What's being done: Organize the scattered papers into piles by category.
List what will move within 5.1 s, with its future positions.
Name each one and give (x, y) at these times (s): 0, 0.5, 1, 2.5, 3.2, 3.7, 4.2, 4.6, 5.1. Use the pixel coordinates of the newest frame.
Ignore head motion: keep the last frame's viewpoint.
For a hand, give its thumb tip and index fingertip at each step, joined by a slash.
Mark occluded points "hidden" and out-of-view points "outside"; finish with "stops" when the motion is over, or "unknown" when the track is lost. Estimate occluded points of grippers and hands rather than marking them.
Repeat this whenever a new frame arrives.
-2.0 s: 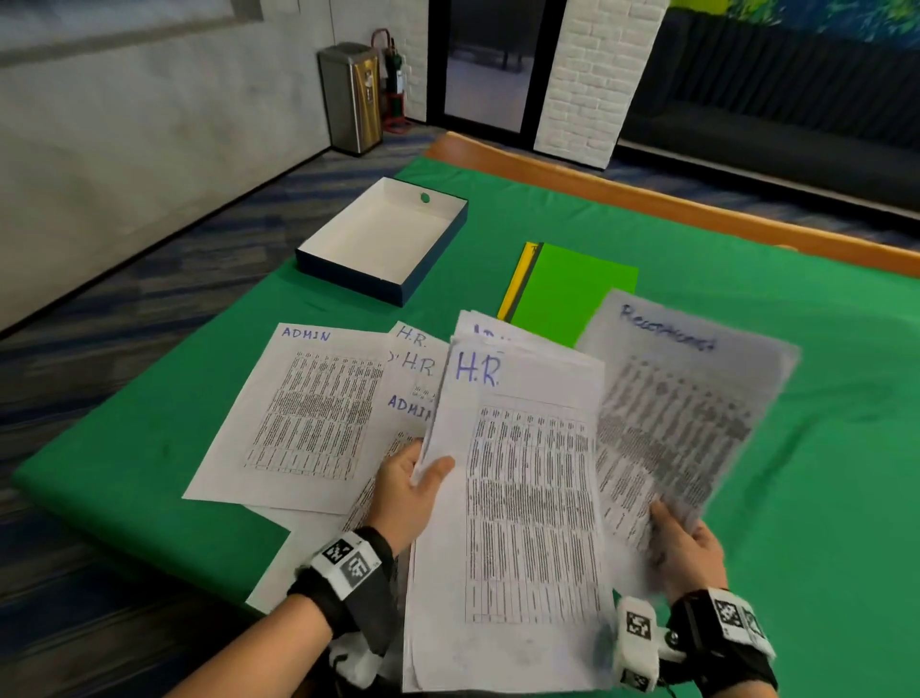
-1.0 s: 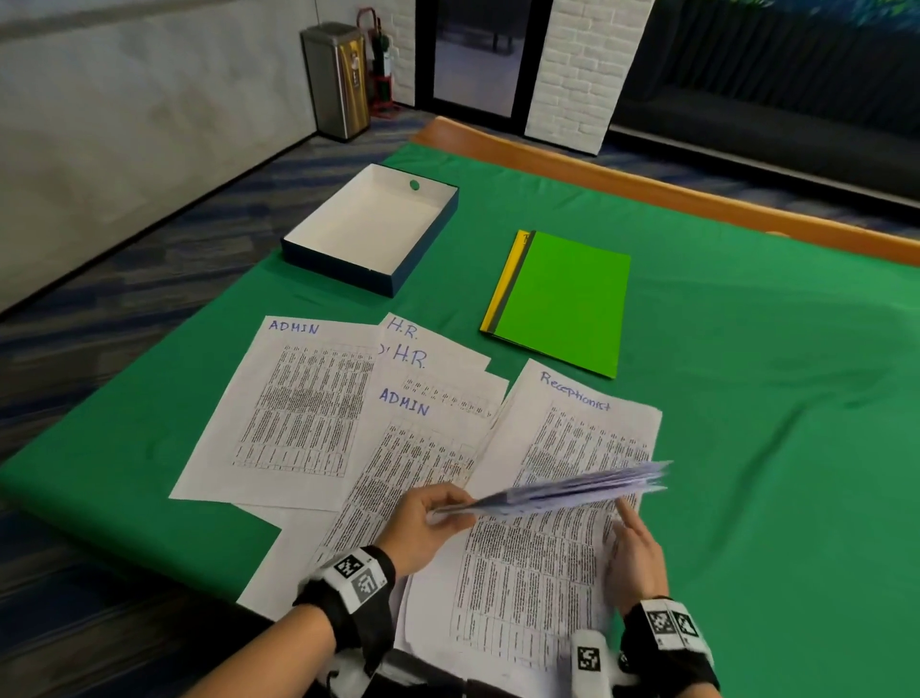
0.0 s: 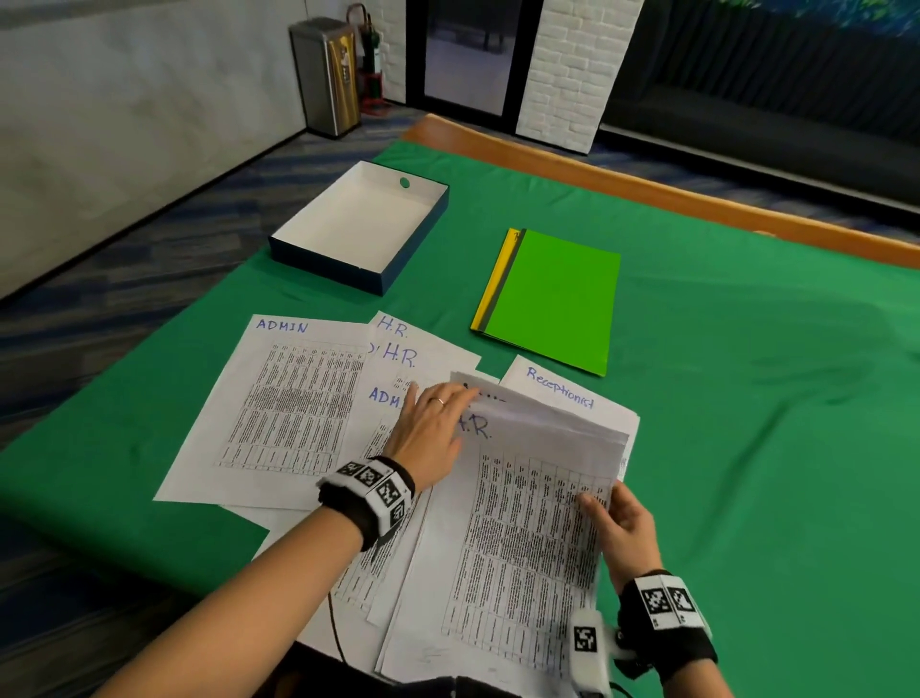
stack of papers headed H.R.: (510, 540) (507, 554) (504, 565) (500, 568) (537, 529) (561, 528) (585, 474) (502, 537) (504, 543)
sheet headed ADMIN: (269, 409) (269, 409) (281, 408) (394, 463) (462, 328) (475, 440) (511, 385) (474, 426) hidden
sheet headed ADMIN: (371, 496) (371, 496) (371, 496) (354, 574) (569, 291) hidden hidden hidden hidden
left hand: (462, 432)/(477, 384) (469, 490)/(481, 483) (287, 428)/(250, 409) (356, 515)/(313, 451) (428, 371)/(416, 349) (442, 483)/(440, 468) (401, 558)/(402, 521) (371, 508)/(406, 482) (467, 533)/(422, 448)
right hand: (579, 498)/(579, 477) (562, 507)/(607, 430) (570, 516)/(565, 495) (571, 508)/(566, 491) (673, 455)/(653, 443) (674, 435)/(673, 431) (708, 370)/(702, 365) (583, 450)/(591, 441) (551, 514)/(604, 508)

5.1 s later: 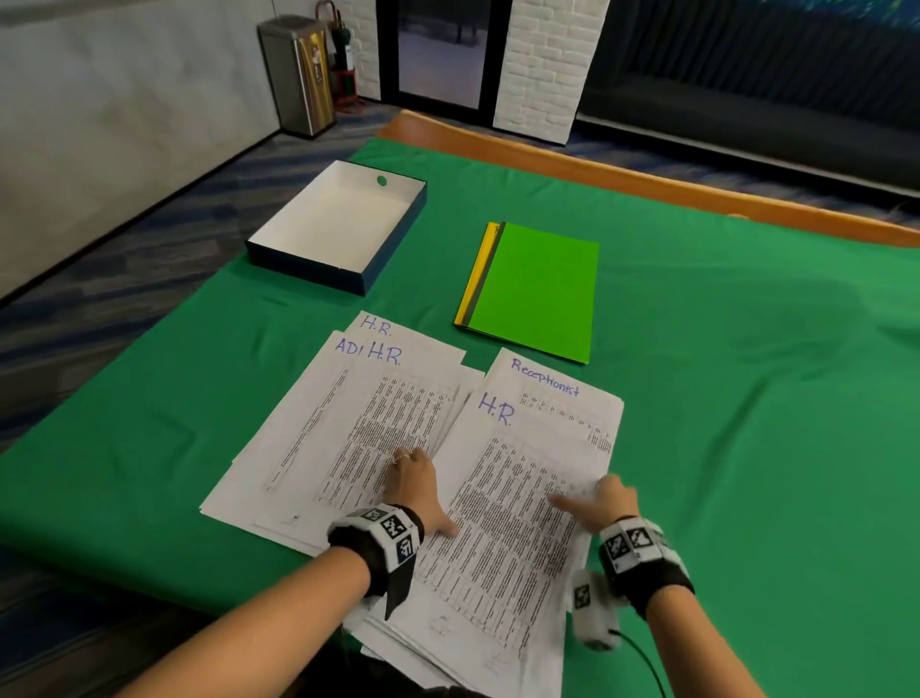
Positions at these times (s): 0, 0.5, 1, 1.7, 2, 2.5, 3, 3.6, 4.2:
stack of papers headed H.R.: (496, 533) (503, 532) (502, 532) (591, 383) (565, 448) (559, 408) (545, 420) (541, 464) (514, 467)
sheet headed H.R.: (381, 439) (381, 439) (381, 439) (381, 439) (381, 439) (381, 439) (381, 439) (373, 444) (414, 415)
left hand: (458, 525)/(411, 445) (460, 526)/(449, 466) (467, 498)/(459, 465) (495, 402)/(479, 372) (504, 417)/(487, 396) (479, 439)/(463, 430) (418, 463)/(411, 446) (330, 474)/(315, 450) (381, 437)/(374, 410)
right hand: (541, 501)/(592, 492) (533, 528)/(593, 504) (536, 524)/(590, 502) (606, 452)/(624, 433) (580, 462)/(601, 439) (543, 479)/(557, 460) (558, 500)/(560, 511) (544, 548)/(559, 550) (508, 524)/(510, 519)

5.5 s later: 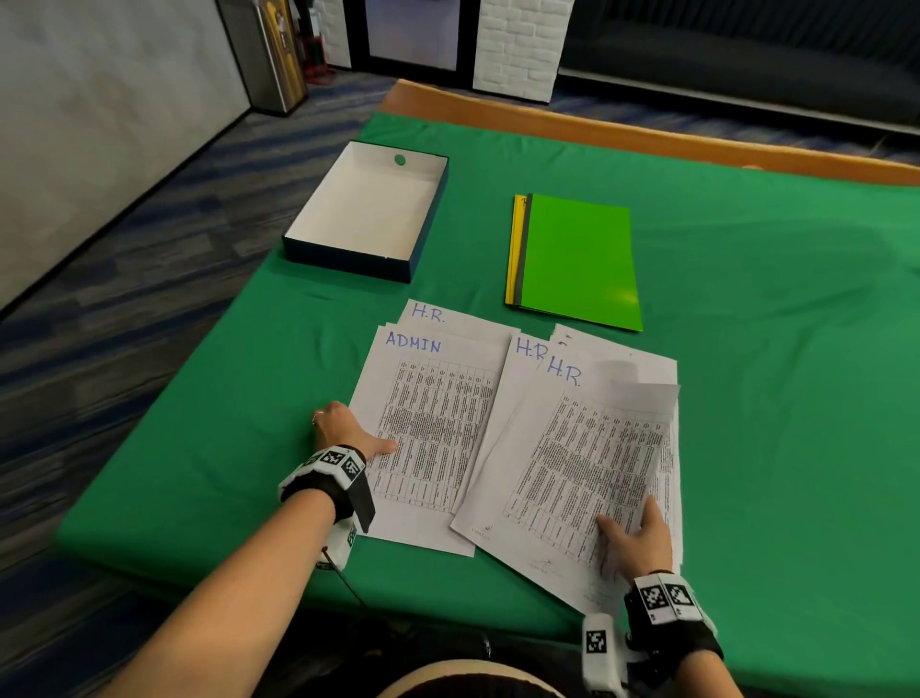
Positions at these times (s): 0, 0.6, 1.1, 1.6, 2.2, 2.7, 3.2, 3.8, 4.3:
stack of papers headed H.R.: (575, 468) (571, 468) (572, 469) (576, 472) (558, 486) (609, 435) (678, 421) (580, 472) (573, 462)
sheet headed H.R.: (589, 472) (584, 474) (586, 476) (586, 479) (562, 487) (625, 451) (690, 436) (584, 480) (581, 465)
pair of sheets headed ADMIN: (424, 432) (440, 429) (431, 426) (402, 417) (389, 348) (397, 241) (544, 459) (508, 371) (501, 364)
left hand: (396, 447)/(341, 420) (397, 450)/(412, 422) (393, 427)/(376, 438) (325, 397)/(312, 433) (363, 409)/(344, 393) (382, 293)/(358, 292) (521, 436)/(492, 411) (522, 469)/(470, 395) (514, 469)/(480, 413)
right hand: (596, 519)/(618, 495) (599, 522)/(615, 515) (598, 523)/(612, 514) (625, 526)/(632, 530) (627, 532)/(614, 505) (678, 498)/(685, 483) (705, 501)/(718, 482) (590, 499)/(646, 499) (585, 482)/(636, 471)

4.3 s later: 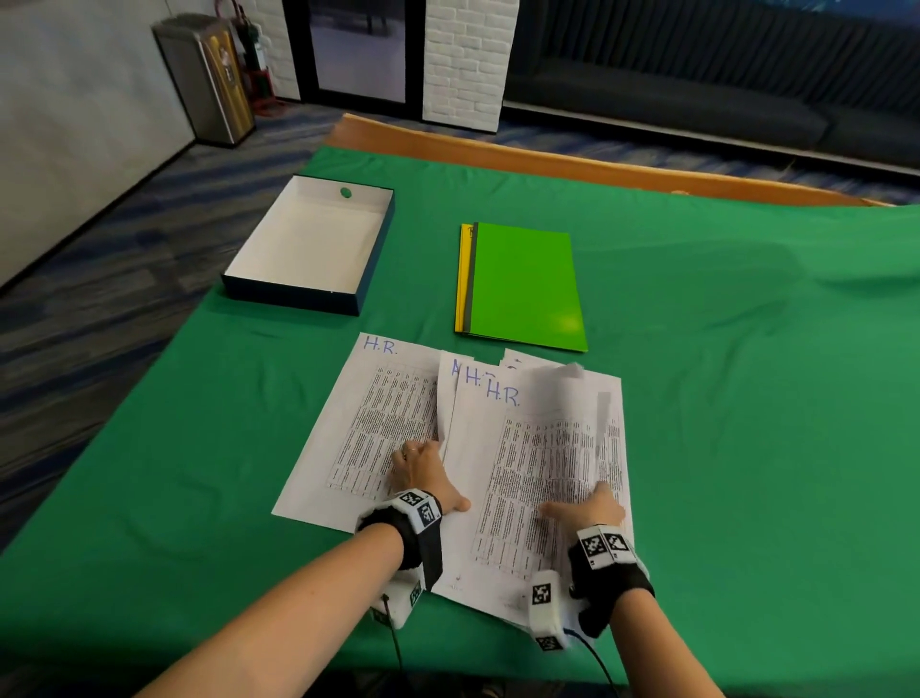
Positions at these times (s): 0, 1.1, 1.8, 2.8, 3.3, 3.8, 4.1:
stack of papers headed H.R.: (525, 489) (512, 407) (512, 444) (471, 489) (451, 478) stops
sheet headed H.R.: (532, 492) (505, 439) (512, 451) (470, 489) (451, 487) (451, 475) (446, 484)
sheet headed H.R.: (371, 429) (371, 429) (378, 436) (364, 417) (330, 396) (310, 392) (300, 389)
pair of sheets headed ADMIN: (447, 396) (506, 345) hidden hidden hidden hidden hidden
left hand: (468, 500)/(433, 444) (441, 408)/(414, 363) (371, 474)/(323, 442) (317, 450)/(301, 441) (277, 418)/(260, 411) (263, 416)/(246, 411) (254, 411)/(236, 406)
right hand: (539, 508)/(588, 491) (530, 444)/(557, 407) (540, 487)/(537, 488) (528, 514)/(549, 494) (447, 537)/(462, 500) (400, 575)/(407, 544) (456, 502)/(453, 499)

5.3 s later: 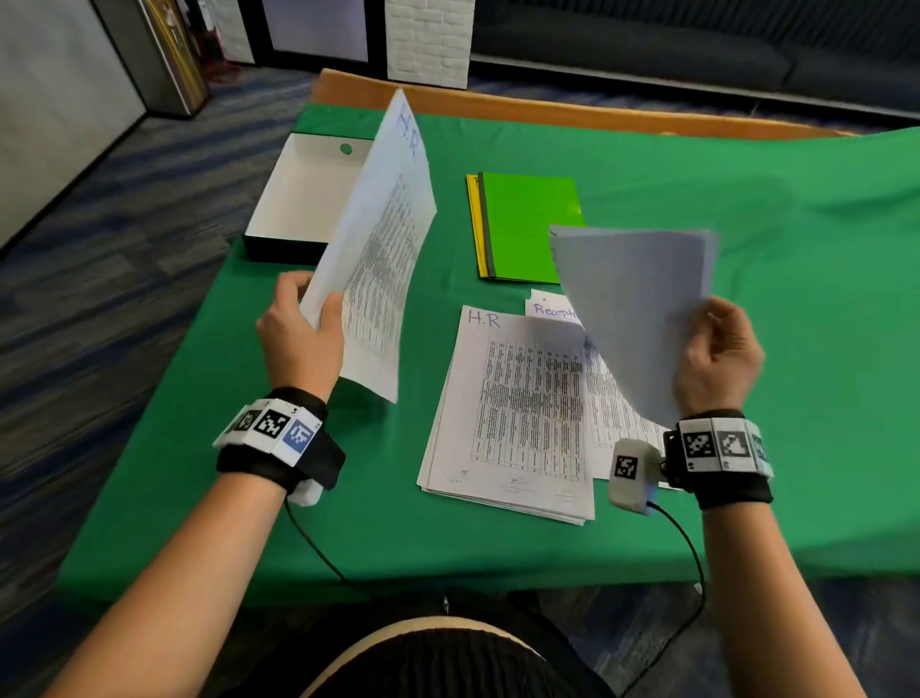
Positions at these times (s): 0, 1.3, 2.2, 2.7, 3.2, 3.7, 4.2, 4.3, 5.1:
sheet headed H.R.: (632, 317) (566, 403) (560, 410) (555, 408) (558, 373) (585, 363) (580, 367) (590, 356) (561, 399)
sheet headed H.R.: (374, 252) (370, 292) (340, 365) (307, 378) (307, 378) (312, 379) (350, 348) (366, 266) (480, 382)
left hand: (335, 295)/(319, 286) (327, 329)/(312, 319) (257, 405)/(269, 377) (336, 439)/(346, 427) (437, 461)/(447, 445) (328, 415)/(231, 394) (334, 342)/(308, 348) (361, 302)/(340, 317) (468, 393)/(440, 388)
right hand: (706, 320)/(694, 303) (488, 514)/(486, 440) (418, 485)/(445, 436) (462, 464)/(462, 439) (592, 365)/(585, 358) (635, 357)/(631, 348) (625, 369)/(624, 367) (640, 360)/(640, 358) (492, 481)/(495, 452)

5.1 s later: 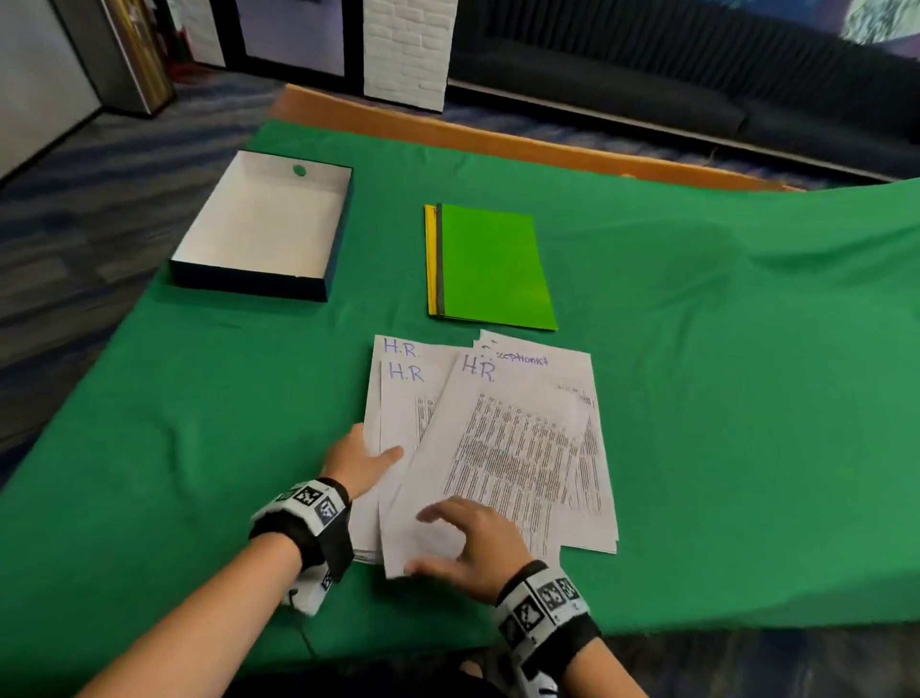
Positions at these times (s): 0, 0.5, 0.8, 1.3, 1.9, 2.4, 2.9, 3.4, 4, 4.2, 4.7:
stack of papers headed H.R.: (463, 458) (464, 468) (458, 465) (454, 462) (397, 409) (441, 373) (512, 376) (502, 455) (551, 307) (534, 326) (538, 343)
papers headed Receptionist: (563, 432) (563, 432) (563, 432) (569, 429) (570, 432) (530, 437) (530, 521) (553, 419) (606, 185) (586, 233) (574, 257)
sheet headed H.R.: (492, 463) (473, 463) (470, 460) (465, 460) (405, 401) (457, 373) (523, 371) (510, 454) (551, 329) (536, 378) (537, 375)
sheet headed H.R.: (410, 439) (428, 436) (417, 346) (420, 340) (368, 266) (405, 254) (448, 240) (461, 341) hidden hidden hidden
left hand: (401, 446)/(374, 437) (441, 476)/(356, 418) (438, 480)/(368, 430) (434, 477)/(370, 438) (372, 418)/(348, 415) (451, 329)/(418, 305) (476, 379)/(446, 360) (471, 469)/(432, 427) (514, 326)/(487, 309) (494, 332)/(478, 302) (510, 294)/(491, 271)
right hand: (409, 558)/(420, 520) (513, 462)/(535, 460) (555, 460)/(602, 460) (590, 462)/(593, 457) (608, 460)/(610, 457) (567, 464)/(568, 453) (596, 466)/(595, 465) (547, 472)/(551, 448) (597, 354)/(602, 335) (578, 345)/(590, 330) (574, 318)/(597, 315)

